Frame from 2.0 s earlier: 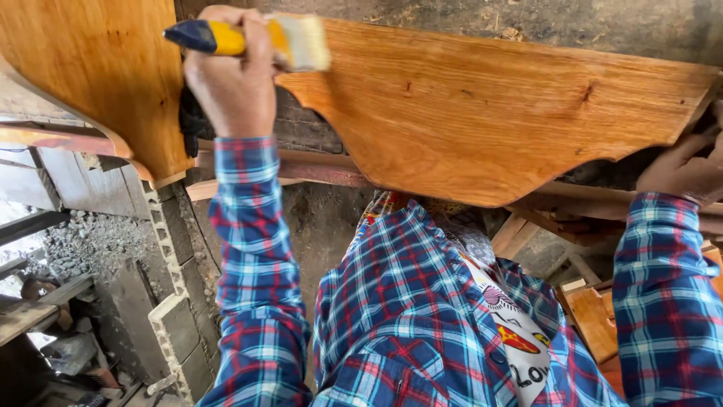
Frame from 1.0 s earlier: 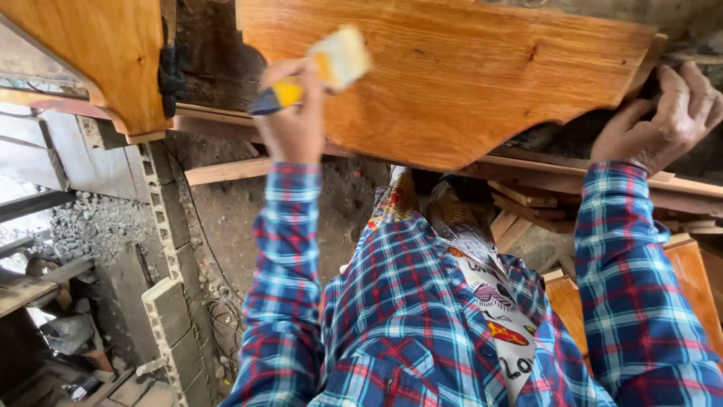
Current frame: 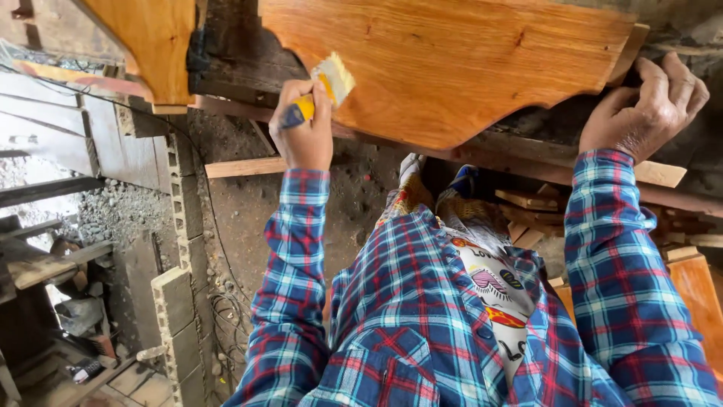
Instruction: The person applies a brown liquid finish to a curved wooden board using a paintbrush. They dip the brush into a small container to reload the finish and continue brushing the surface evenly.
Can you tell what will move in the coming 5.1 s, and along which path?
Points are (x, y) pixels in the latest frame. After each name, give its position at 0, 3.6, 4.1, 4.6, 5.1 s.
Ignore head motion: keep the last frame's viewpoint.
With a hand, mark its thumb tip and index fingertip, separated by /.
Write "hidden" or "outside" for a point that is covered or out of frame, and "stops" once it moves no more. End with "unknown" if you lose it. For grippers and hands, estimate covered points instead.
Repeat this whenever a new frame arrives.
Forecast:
yellow-handled paintbrush: (319, 93) outside outside (470, 54) outside
left hand: (321, 85)/(324, 90) outside outside (466, 76)/(480, 54) outside

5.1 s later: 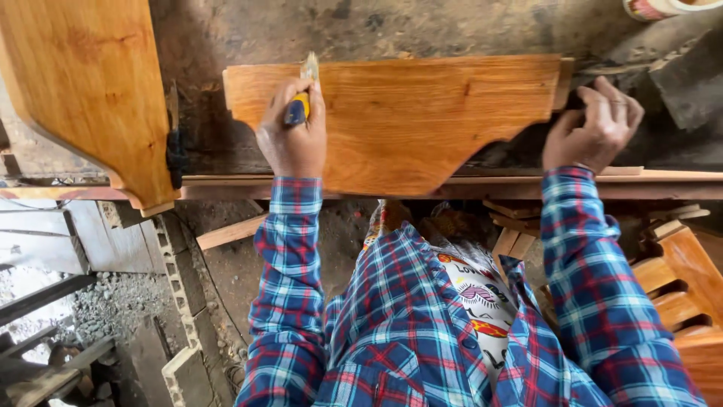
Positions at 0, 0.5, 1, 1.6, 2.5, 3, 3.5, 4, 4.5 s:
yellow-handled paintbrush: (304, 93) (575, 92) (400, 113) (475, 132) (413, 181) (484, 144) (487, 141) (407, 189) (399, 187)
left hand: (318, 85)/(319, 85) (592, 88)/(588, 89) (400, 103)/(392, 104) (471, 127)/(468, 128) (415, 167)/(413, 170) (489, 133)/(484, 143) (493, 132)/(485, 138) (415, 174)/(411, 183) (397, 183)/(392, 182)

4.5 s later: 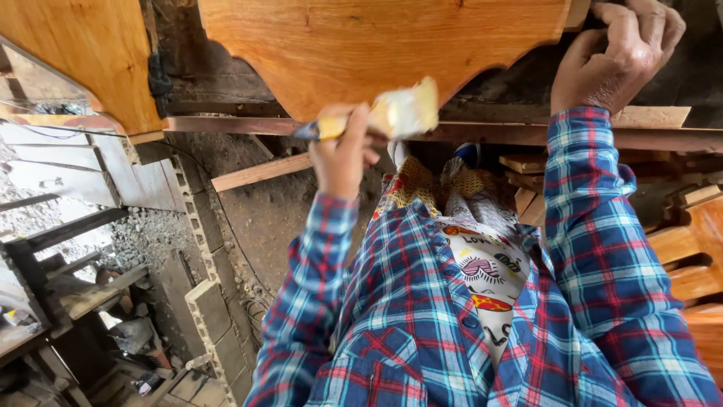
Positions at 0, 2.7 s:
yellow-handled paintbrush: (368, 119) (370, 189)
left hand: (364, 114)/(362, 114) (365, 206)/(387, 194)
right hand: (611, 43)/(597, 16) (560, 51)/outside

